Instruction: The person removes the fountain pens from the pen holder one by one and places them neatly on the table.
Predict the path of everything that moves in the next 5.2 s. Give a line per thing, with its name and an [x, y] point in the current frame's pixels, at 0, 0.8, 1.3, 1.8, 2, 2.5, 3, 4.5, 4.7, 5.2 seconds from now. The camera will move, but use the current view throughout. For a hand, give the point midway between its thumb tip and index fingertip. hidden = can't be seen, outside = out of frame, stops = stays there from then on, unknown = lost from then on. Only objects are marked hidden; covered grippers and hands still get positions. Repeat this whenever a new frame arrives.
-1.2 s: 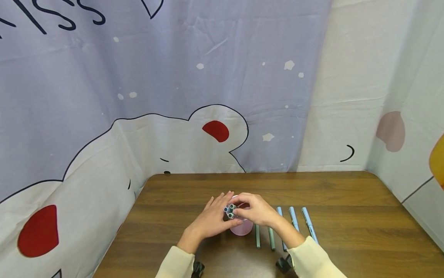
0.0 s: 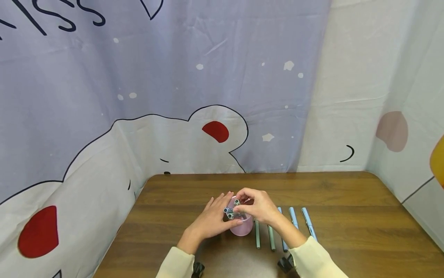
green fountain pen: [239, 207] [244, 201] [251, 197] [263, 195] [270, 194] [285, 199] [299, 203] [329, 221] [330, 222] [330, 226]
right hand: [232, 204] [241, 191] [251, 185] [265, 183] [272, 181] [289, 182] [297, 184] [318, 194] [319, 195] [318, 201]

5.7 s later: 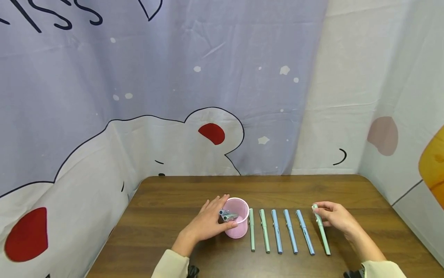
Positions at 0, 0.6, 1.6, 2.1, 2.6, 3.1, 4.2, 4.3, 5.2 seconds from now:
right hand: [310, 206] [309, 209] [307, 210] [308, 210] [309, 209] [304, 201] [278, 198] [276, 199] [250, 204]

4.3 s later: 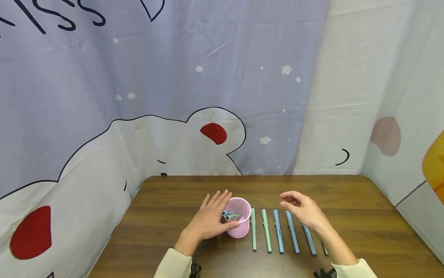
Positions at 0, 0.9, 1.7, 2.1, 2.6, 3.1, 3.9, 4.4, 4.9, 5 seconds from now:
green fountain pen: [232, 217] [232, 217] [232, 217] [232, 217] [231, 219] [230, 218] [235, 210] [237, 208] stops
right hand: [277, 199] [252, 204] [237, 210] [230, 216] [226, 219] [226, 218] [229, 208] [230, 204] [234, 202] [234, 201]

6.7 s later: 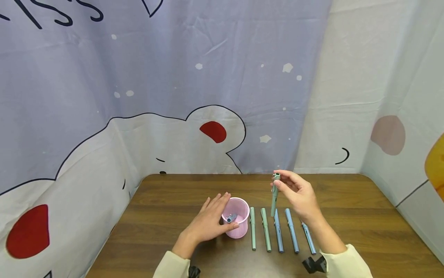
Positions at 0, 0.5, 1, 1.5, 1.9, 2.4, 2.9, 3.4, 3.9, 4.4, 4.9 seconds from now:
green fountain pen: [275, 195] [287, 198] [298, 201] [312, 205] [323, 209] [333, 212] [342, 220] [339, 226] [337, 228] stops
right hand: [272, 178] [285, 180] [298, 184] [310, 188] [319, 190] [329, 192] [334, 196] [328, 202] [325, 205] [324, 207] [323, 209]

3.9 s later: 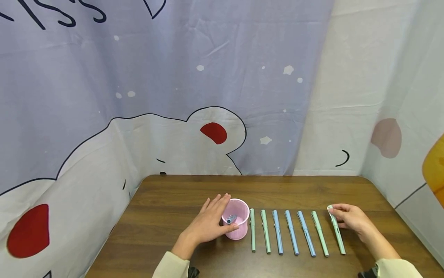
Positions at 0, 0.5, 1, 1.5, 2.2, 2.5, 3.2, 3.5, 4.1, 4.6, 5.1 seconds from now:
right hand: [325, 207] [323, 209] [323, 211] [323, 211] [323, 205] [312, 199] [289, 197] [280, 199] [262, 206] [248, 213] [239, 216]

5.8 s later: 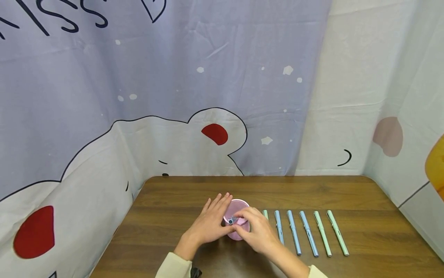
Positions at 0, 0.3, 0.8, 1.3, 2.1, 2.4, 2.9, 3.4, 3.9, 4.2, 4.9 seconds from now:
blue fountain pen: [232, 220] [232, 220] [230, 219] [231, 218] [237, 208] [239, 207] [248, 199] [269, 195] [290, 199] [301, 200] [316, 205]
right hand: [231, 221] [227, 221] [224, 219] [225, 217] [233, 204] [236, 195] [250, 181] [271, 177] [292, 179] [302, 180] [315, 185]

